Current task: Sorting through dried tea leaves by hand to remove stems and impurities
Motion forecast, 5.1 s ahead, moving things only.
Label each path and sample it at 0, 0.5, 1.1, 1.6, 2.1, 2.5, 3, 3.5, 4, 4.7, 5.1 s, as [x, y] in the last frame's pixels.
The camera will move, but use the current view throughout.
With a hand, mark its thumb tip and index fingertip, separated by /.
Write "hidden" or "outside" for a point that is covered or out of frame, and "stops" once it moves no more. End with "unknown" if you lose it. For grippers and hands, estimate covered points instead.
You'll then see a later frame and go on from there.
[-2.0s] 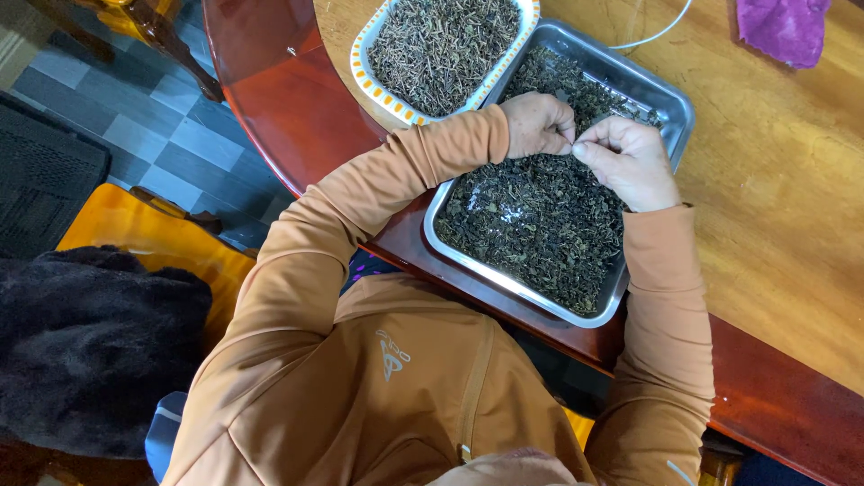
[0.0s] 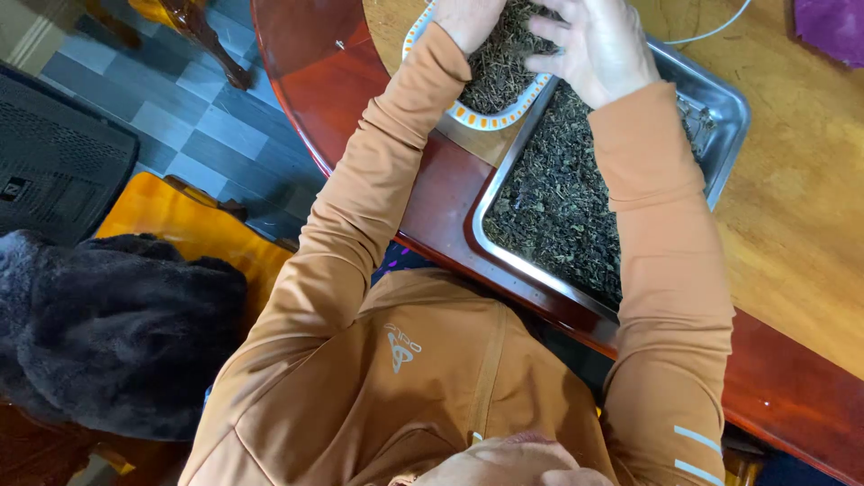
dark dried tea leaves: [567, 200] [567, 200] [586, 204] [580, 211] [583, 208] [584, 205] [586, 197] [579, 194] [589, 197] [599, 197] [597, 202]
right hand: outside [582, 92]/[584, 72] [611, 168]/[616, 156] [609, 161]/[609, 159] [652, 113]/[648, 119] [627, 149]/[611, 133] [680, 111]/[671, 99] [675, 141]/[668, 111] [644, 138]/[650, 149] [676, 119]/[642, 155] [684, 173]/[673, 162]

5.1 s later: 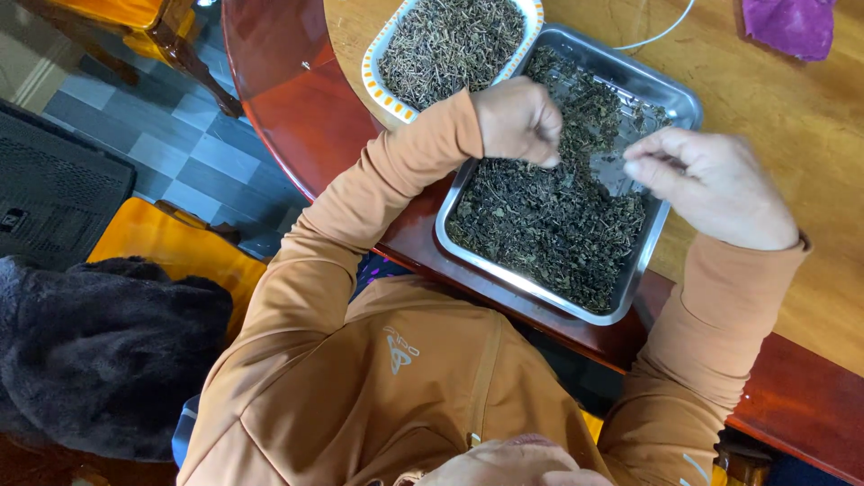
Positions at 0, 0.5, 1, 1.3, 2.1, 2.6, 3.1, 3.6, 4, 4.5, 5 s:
left hand: [557, 165]/[545, 160] [504, 228]/[551, 153] [535, 148]/[554, 140] [540, 159]/[566, 129] [557, 126]/[561, 127] [534, 151]/[537, 146] [506, 172]/[514, 171] [548, 160]/[545, 157] [559, 146]/[555, 142] [553, 126]/[557, 121] [558, 132]/[556, 128]
right hand: [632, 167]/[623, 158] [540, 235]/[564, 158] [583, 163]/[589, 134] [612, 162]/[615, 126] [604, 136]/[595, 133] [593, 153]/[594, 127] [610, 148]/[608, 133] [600, 155]/[592, 148] [563, 158]/[558, 155] [526, 186]/[537, 175] [577, 147]/[574, 156]

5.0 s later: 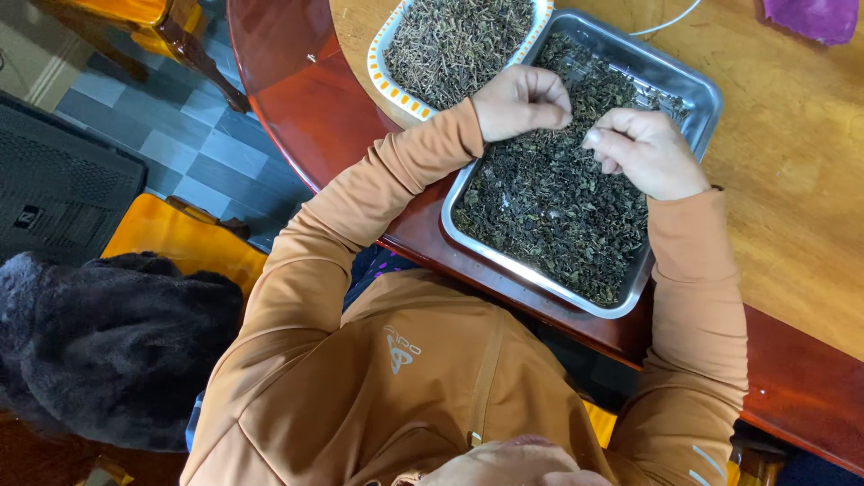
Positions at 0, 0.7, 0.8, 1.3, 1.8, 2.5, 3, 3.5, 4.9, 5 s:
left hand: [570, 122]/[568, 117] [559, 139]/[548, 134] [567, 137]/[560, 132] [571, 128]/[573, 124] [576, 129]/[571, 127] [564, 102]/[565, 91] [565, 96]/[571, 87] [578, 95]/[571, 96] [552, 150]/[534, 135] [546, 148]/[532, 138]
right hand: [590, 137]/[586, 146] [629, 115]/[629, 131] [624, 110]/[622, 128] [589, 149]/[584, 149] [587, 129]/[587, 128] [564, 135]/[573, 139] [596, 118]/[592, 123] [645, 104]/[646, 95] [608, 123]/[612, 121] [623, 122]/[627, 124]

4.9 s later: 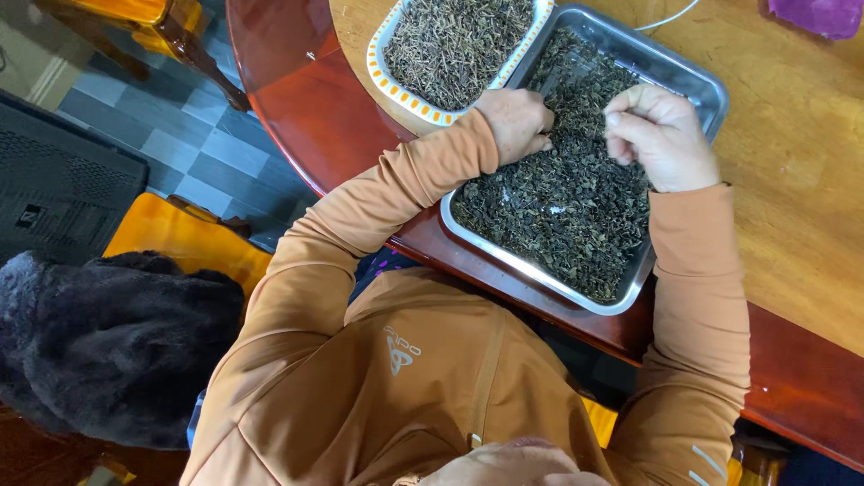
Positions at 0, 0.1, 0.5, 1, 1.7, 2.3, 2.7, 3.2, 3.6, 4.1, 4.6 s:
left hand: [551, 148]/[533, 132] [545, 146]/[530, 135] [542, 138]/[530, 136] [562, 118]/[551, 117] [567, 101]/[567, 92] [567, 108]/[572, 100] [599, 105]/[601, 105] [579, 106]/[575, 110] [600, 94]/[606, 95] [586, 68]/[587, 71] [601, 104]/[595, 102]
right hand: [606, 119]/[610, 118] [622, 119]/[626, 120] [634, 142]/[632, 139] [584, 130]/[599, 121] [648, 114]/[641, 98] [612, 113]/[616, 115] [622, 113]/[624, 103] [604, 144]/[603, 140] [632, 126]/[632, 130] [613, 146]/[605, 137] [604, 149]/[604, 144]

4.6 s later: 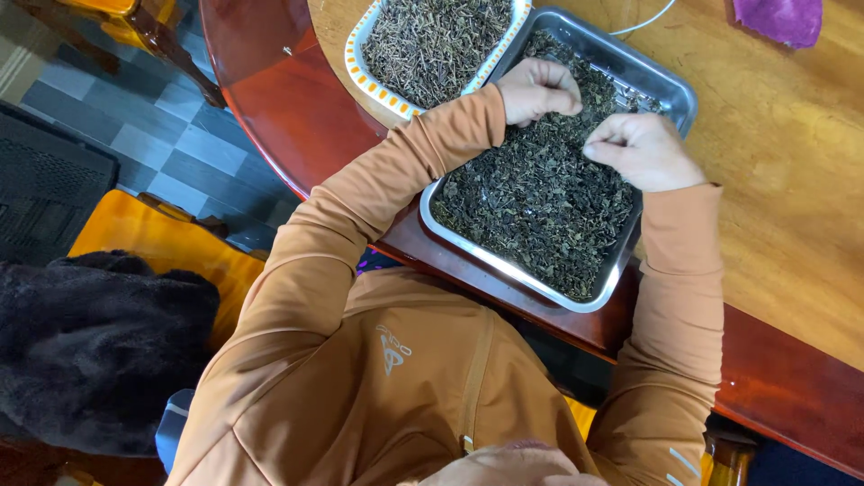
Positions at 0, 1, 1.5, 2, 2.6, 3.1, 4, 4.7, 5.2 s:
left hand: [583, 106]/[576, 104] [549, 136]/[541, 140] [571, 124]/[570, 125] [565, 132]/[568, 131] [551, 152]/[549, 153] [571, 111]/[569, 112] [568, 79]/[569, 79] [558, 114]/[559, 112] [555, 112]/[556, 111]
right hand: [586, 150]/[585, 146] [606, 131]/[609, 135] [574, 166]/[576, 157] [588, 145]/[594, 151] [582, 170]/[582, 159] [635, 122]/[629, 124] [595, 145]/[592, 146] [572, 172]/[579, 173] [572, 176]/[583, 171]

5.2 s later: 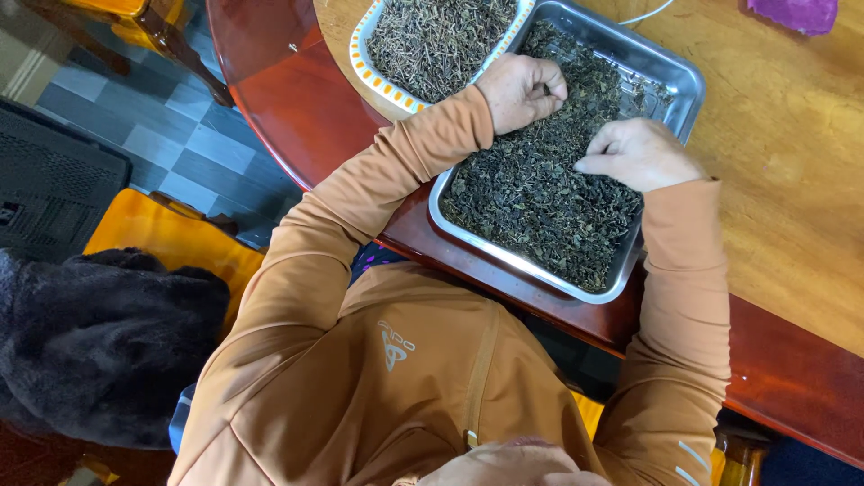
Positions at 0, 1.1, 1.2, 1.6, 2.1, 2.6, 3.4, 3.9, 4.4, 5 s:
left hand: [560, 103]/[562, 102] [543, 106]/[548, 105] [546, 114]/[541, 111] [530, 126]/[548, 134] [549, 132]/[551, 126] [573, 95]/[566, 97] [566, 80]/[564, 74] [561, 80]/[573, 73] [552, 83]/[570, 72] [539, 94]/[543, 93]
right hand: [578, 168]/[589, 163] [591, 149]/[594, 150] [582, 157]/[594, 152] [591, 139]/[592, 141] [593, 125]/[597, 129] [545, 170]/[558, 161] [579, 154]/[586, 146] [609, 124]/[609, 123] [611, 107]/[622, 109] [609, 108]/[601, 104]

